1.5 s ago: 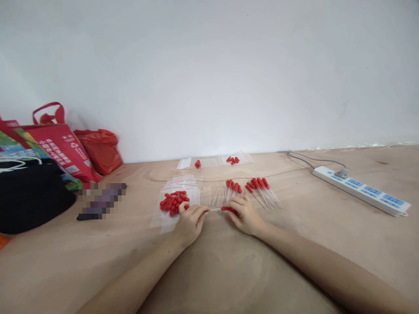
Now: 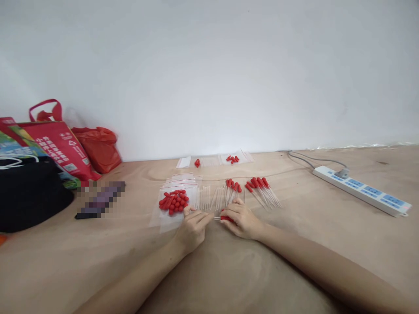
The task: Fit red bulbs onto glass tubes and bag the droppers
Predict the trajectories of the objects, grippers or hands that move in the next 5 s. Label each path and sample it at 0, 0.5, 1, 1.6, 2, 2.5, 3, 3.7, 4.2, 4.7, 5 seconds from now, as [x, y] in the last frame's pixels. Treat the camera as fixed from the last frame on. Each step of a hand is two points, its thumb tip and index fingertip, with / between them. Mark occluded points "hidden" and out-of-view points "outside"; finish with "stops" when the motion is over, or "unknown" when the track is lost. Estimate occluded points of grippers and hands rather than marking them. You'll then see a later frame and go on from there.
red rubber bulb: [225, 218] [226, 207] [257, 173] hidden hidden hidden hidden hidden hidden hidden hidden
clear glass tube: [215, 218] [215, 211] [267, 185] hidden hidden hidden hidden hidden hidden hidden hidden
red rubber bulb: hidden [226, 216] [226, 216] [227, 216] [219, 213] [215, 209] [214, 208] [208, 211] [210, 212] [213, 219] [213, 221]
clear glass tube: hidden hidden hidden hidden hidden hidden hidden [220, 209] [220, 211] [222, 218] [222, 220]
left hand: [205, 219]/[216, 219] [213, 217]/[219, 213] [219, 221]/[223, 217] [228, 219]/[230, 218] [221, 216]/[220, 214] [216, 212]/[220, 205] [217, 211]/[216, 210] [213, 214]/[207, 211] [214, 213]/[216, 211] [216, 220]/[218, 220] [216, 221]/[219, 222]
right hand: [222, 221]/[221, 221] [223, 212]/[218, 208] [254, 176]/[253, 167] [248, 187]/[249, 187] [242, 195]/[248, 193] [251, 192]/[249, 190] [253, 193]/[249, 189] [225, 210]/[222, 210] [223, 213]/[217, 212] [224, 217]/[224, 221] [223, 219]/[224, 225]

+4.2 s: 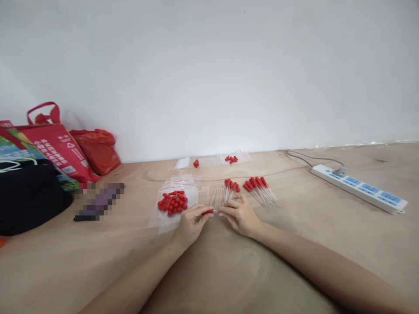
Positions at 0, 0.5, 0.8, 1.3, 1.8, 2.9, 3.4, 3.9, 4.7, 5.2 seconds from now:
red rubber bulb: [208, 212] [211, 219] [211, 222] [212, 214] [255, 173] hidden hidden hidden hidden hidden
clear glass tube: [219, 211] [220, 218] [221, 220] [221, 213] [265, 184] hidden hidden hidden hidden hidden
red rubber bulb: hidden hidden hidden hidden hidden hidden hidden hidden [231, 196] [224, 208]
left hand: [212, 214]/[215, 211] [215, 220]/[217, 220] [215, 221]/[218, 222] [214, 215]/[215, 217] [209, 215]/[212, 204] [210, 216]/[213, 212] [209, 215]/[212, 210] [214, 203]/[214, 199] [212, 193]/[211, 195] [202, 212]/[209, 212]
right hand: [222, 213]/[216, 212] [222, 217]/[222, 221] [222, 220]/[223, 225] [220, 215]/[220, 218] [260, 182]/[260, 184] [255, 186]/[251, 187] [254, 186]/[253, 188] [253, 183]/[253, 185] [232, 199]/[227, 197] [225, 211]/[218, 209]

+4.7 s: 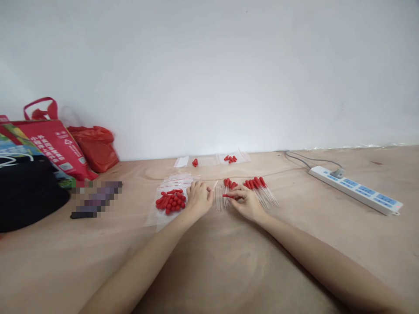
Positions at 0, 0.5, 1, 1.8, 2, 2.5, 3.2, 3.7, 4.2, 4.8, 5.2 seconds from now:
red rubber bulb: [229, 195] [222, 208] [222, 211] [223, 215] [224, 216] [223, 218] [228, 197] [257, 174] hidden hidden hidden
clear glass tube: hidden [210, 209] [211, 211] [213, 216] [213, 215] [212, 217] [215, 207] [266, 188] hidden hidden hidden
left hand: [210, 192]/[210, 194] [200, 211]/[208, 211] [200, 213]/[210, 212] [199, 217]/[212, 215] [201, 217]/[213, 216] [205, 218]/[214, 218] [211, 218]/[214, 205] [209, 217]/[212, 215] [208, 212]/[207, 216] [220, 194]/[214, 194] [210, 189]/[210, 191]
right hand: [231, 199]/[226, 197] [223, 211]/[216, 208] [219, 215]/[215, 213] [219, 220]/[216, 220] [218, 220]/[216, 220] [217, 221]/[214, 222] [222, 198]/[224, 190] [252, 175]/[254, 174] [238, 187]/[240, 187] [241, 187]/[242, 189] [233, 219]/[231, 217]

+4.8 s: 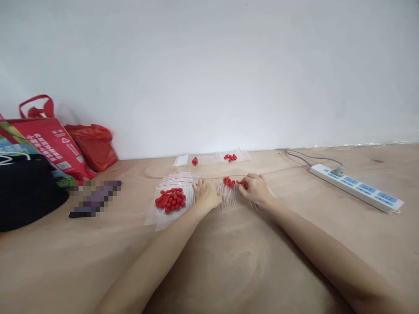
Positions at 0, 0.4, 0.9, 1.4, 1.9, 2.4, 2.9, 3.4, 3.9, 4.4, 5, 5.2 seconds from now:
red rubber bulb: hidden [224, 214] [221, 217] [222, 207] [224, 210] [225, 215] [222, 217] [222, 195] [249, 177] hidden hidden hidden
clear glass tube: hidden [213, 183] [210, 207] [210, 208] [213, 211] [213, 214] [212, 216] [214, 206] [256, 191] hidden hidden hidden
left hand: [220, 192]/[214, 193] [210, 188]/[209, 190] [199, 210]/[206, 209] [200, 211]/[207, 211] [199, 214]/[211, 211] [198, 216]/[212, 214] [202, 218]/[213, 216] [211, 216]/[217, 206] [209, 215]/[213, 213] [208, 216]/[211, 217] [197, 204]/[198, 202] [183, 194]/[182, 193]
right hand: [240, 185]/[241, 187] [233, 218]/[230, 215] [221, 221]/[226, 218] [222, 211]/[219, 211] [221, 213]/[219, 214] [221, 219]/[218, 217] [218, 222]/[216, 220] [219, 199]/[219, 191] [247, 180]/[246, 177] [238, 186]/[242, 188] [236, 192]/[240, 196] [238, 192]/[241, 197]

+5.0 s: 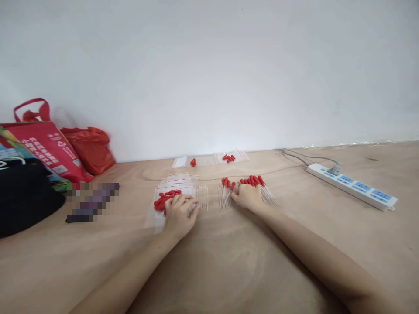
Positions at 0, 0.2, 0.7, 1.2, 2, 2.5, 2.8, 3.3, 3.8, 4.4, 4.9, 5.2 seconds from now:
red rubber bulb: hidden hidden hidden hidden [210, 220] [204, 208] [205, 210] [208, 217] [207, 221] [229, 185] hidden hidden
clear glass tube: hidden hidden hidden hidden [223, 197] [217, 206] [215, 209] [216, 215] [216, 219] [236, 198] hidden hidden
left hand: [196, 206]/[197, 204] [182, 196]/[181, 194] [180, 194]/[179, 197] [178, 194]/[177, 197] [212, 221]/[213, 219] [205, 209]/[207, 210] [207, 210]/[209, 212] [210, 217]/[211, 220] [210, 220]/[212, 224] [194, 205]/[195, 199] [192, 204]/[192, 201] [184, 196]/[183, 195]
right hand: [235, 193]/[239, 197] [236, 193]/[240, 197] [238, 189]/[240, 193] [232, 192]/[229, 190] [230, 199]/[223, 197] [223, 208]/[216, 207] [222, 212]/[215, 211] [224, 215]/[220, 217] [219, 218]/[219, 225] [236, 191]/[233, 190] [240, 190]/[240, 191] [236, 191]/[239, 192]

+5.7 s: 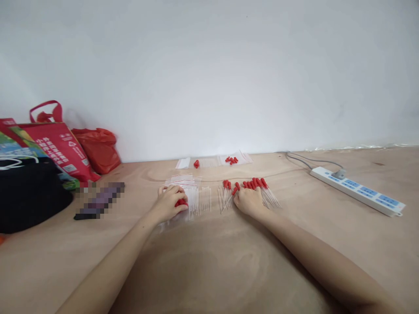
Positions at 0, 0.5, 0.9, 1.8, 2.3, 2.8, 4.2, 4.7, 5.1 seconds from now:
red rubber bulb: [182, 201] [183, 200] [196, 200] [207, 208] [205, 211] [209, 219] [240, 185] hidden hidden
clear glass tube: hidden hidden hidden [220, 205] [217, 211] [219, 216] [247, 197] hidden hidden
left hand: [187, 205]/[187, 204] [188, 200]/[188, 202] [199, 202]/[202, 201] [207, 210]/[212, 208] [209, 211]/[211, 212] [212, 219]/[214, 221] [199, 207]/[199, 201] [199, 208]/[199, 204] [200, 207]/[199, 206]
right hand: [240, 196]/[241, 199] [242, 191]/[244, 195] [240, 190]/[241, 194] [228, 208]/[224, 208] [223, 214]/[221, 215] [227, 216]/[222, 217] [243, 189]/[244, 189] [236, 190]/[234, 191] [224, 196]/[225, 197]

